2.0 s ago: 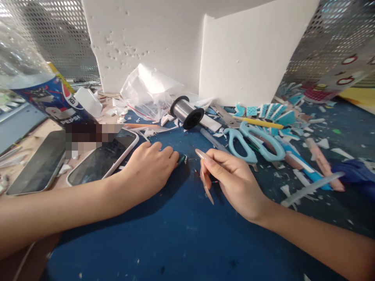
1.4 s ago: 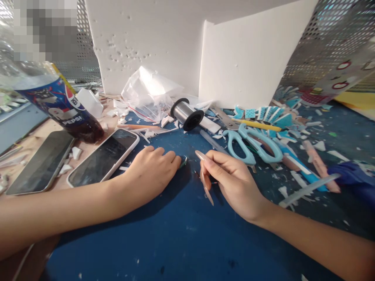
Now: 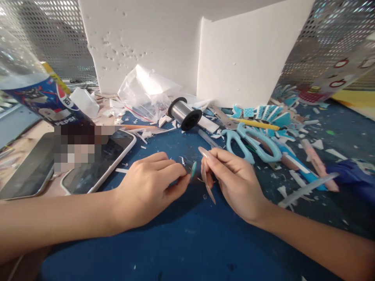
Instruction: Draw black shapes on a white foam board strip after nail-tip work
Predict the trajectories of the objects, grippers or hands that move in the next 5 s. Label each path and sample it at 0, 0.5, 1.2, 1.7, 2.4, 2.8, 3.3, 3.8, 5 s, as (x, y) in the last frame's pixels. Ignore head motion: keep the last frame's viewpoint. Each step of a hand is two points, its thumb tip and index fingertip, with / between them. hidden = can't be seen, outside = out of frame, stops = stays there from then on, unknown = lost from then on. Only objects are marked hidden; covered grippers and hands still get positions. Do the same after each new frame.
thin beaded wire: (201, 179) (201, 180) (194, 175) (193, 175) (192, 177) (190, 179) (190, 179) (192, 176) (204, 182)
left hand: (185, 171)/(177, 184) (185, 180)/(180, 187) (192, 180)/(178, 183) (192, 180)/(180, 182) (193, 179)/(181, 184) (188, 174)/(179, 184) (188, 171)/(175, 191) (181, 158)/(166, 180) (170, 164)/(171, 172)
right hand: (206, 153)/(209, 177) (208, 163)/(215, 191) (203, 167)/(213, 194) (204, 168)/(212, 194) (201, 171)/(215, 198) (195, 173)/(205, 196) (192, 175)/(200, 199) (200, 162)/(199, 191) (211, 150)/(212, 173)

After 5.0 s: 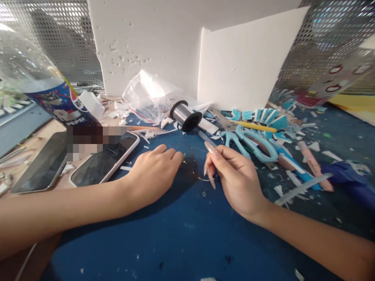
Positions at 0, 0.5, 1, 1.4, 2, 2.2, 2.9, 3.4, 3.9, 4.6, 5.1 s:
thin beaded wire: (202, 178) (195, 169) (194, 170) (193, 170) (192, 169) (192, 169) (191, 167) (188, 164) (189, 171) (184, 159) (189, 166)
left hand: (171, 162)/(172, 170) (185, 156)/(179, 177) (186, 157)/(183, 179) (186, 157)/(184, 178) (185, 157)/(184, 179) (185, 157)/(184, 179) (186, 156)/(184, 175) (185, 157)/(180, 178) (177, 163)/(166, 176) (175, 141)/(166, 157) (178, 152)/(166, 165)
right hand: (209, 149)/(210, 170) (208, 164)/(213, 191) (205, 168)/(209, 191) (203, 169)/(207, 190) (203, 169)/(206, 188) (202, 169)/(205, 188) (200, 169)/(204, 187) (197, 172)/(205, 195) (191, 170)/(201, 192) (190, 165)/(198, 188) (196, 157)/(194, 177)

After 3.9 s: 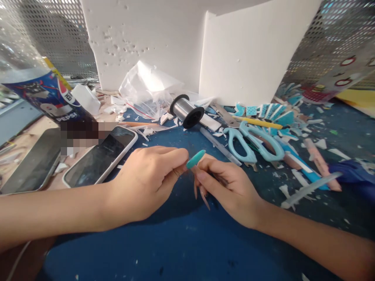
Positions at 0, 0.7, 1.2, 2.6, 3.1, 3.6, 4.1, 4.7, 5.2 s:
thin beaded wire: (191, 172) (186, 159) (191, 166) (194, 168) (201, 180) (205, 189) (205, 182) (193, 169) (192, 170)
left hand: (178, 163)/(166, 178) (176, 139)/(166, 157) (180, 151)/(167, 166) (167, 155)/(165, 155) (169, 155)/(167, 160) (176, 153)/(172, 164) (180, 159)/(169, 180) (185, 159)/(180, 181) (185, 159)/(180, 182)
right hand: (194, 171)/(204, 194) (192, 165)/(201, 190) (200, 157)/(197, 178) (200, 152)/(201, 169) (204, 154)/(204, 173) (208, 154)/(208, 174) (212, 161)/(208, 182) (205, 174)/(210, 196) (205, 174)/(209, 195)

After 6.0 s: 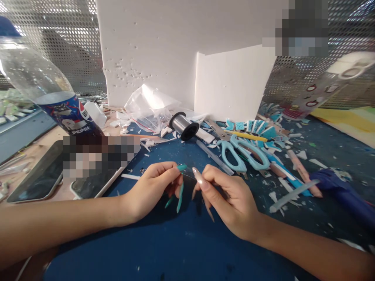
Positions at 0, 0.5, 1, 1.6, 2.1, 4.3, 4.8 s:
thin beaded wire: (189, 176) (189, 174) (190, 178) (190, 184) (195, 186) (190, 187) (191, 185)
left hand: (183, 167)/(179, 187) (188, 171)/(180, 188) (189, 176)/(180, 192) (171, 157)/(170, 168) (180, 166)/(177, 175) unknown
right hand: (201, 179)/(204, 197) (197, 179)/(198, 198) (194, 178)/(200, 197) (211, 154)/(194, 163) (221, 162)/(183, 181) (197, 163)/(199, 186) (197, 163)/(198, 188)

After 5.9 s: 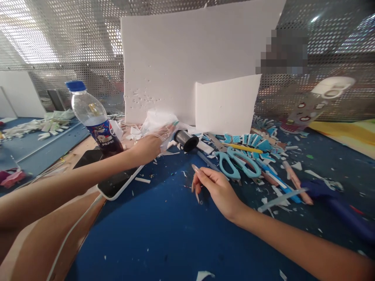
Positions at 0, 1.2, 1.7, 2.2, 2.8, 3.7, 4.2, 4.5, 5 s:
thin beaded wire: (188, 186) (189, 187) (189, 188) (188, 187) (187, 188) (201, 184) (200, 183) (198, 182) (193, 183)
small clear zip bag of beads: (168, 136) (188, 151) (183, 144) (179, 138) (168, 134) (156, 130) stops
left hand: (159, 146)/(175, 126) (184, 159)/(188, 152) unknown
right hand: (194, 167)/(196, 187) (195, 166)/(196, 186) (194, 167)/(196, 186) (194, 167)/(196, 187) (192, 168)/(195, 187) (209, 159)/(204, 175) (205, 162)/(203, 178) (204, 163)/(202, 179) (199, 173)/(199, 194)

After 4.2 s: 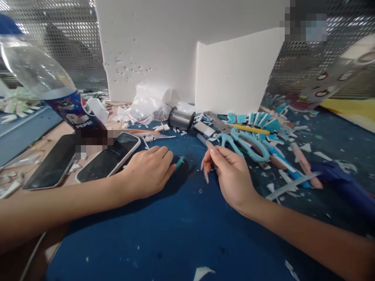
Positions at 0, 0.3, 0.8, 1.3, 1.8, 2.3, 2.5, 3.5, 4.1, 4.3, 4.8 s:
thin beaded wire: (202, 170) (200, 170) (194, 171) (185, 173) (184, 174) (184, 174) (185, 174) (185, 179) (182, 175) (181, 173) (179, 169)
left hand: (173, 164)/(164, 166) (169, 160)/(163, 168) (176, 169)/(169, 174) (178, 177)/(172, 178) (180, 177)/(174, 178) (180, 178)/(173, 179) (181, 177)/(173, 179) (179, 179)/(173, 183) (177, 181)/(171, 188) (177, 187)/(172, 191) (179, 153)/(160, 167)
right hand: (209, 145)/(205, 164) (207, 146)/(204, 165) (201, 160)/(201, 184) (195, 168)/(201, 193) (194, 171)/(202, 195) (193, 171)/(201, 196) (193, 171)/(201, 196) (191, 177)/(207, 196) (190, 177)/(206, 197) (187, 181)/(201, 203) (183, 174)/(196, 203)

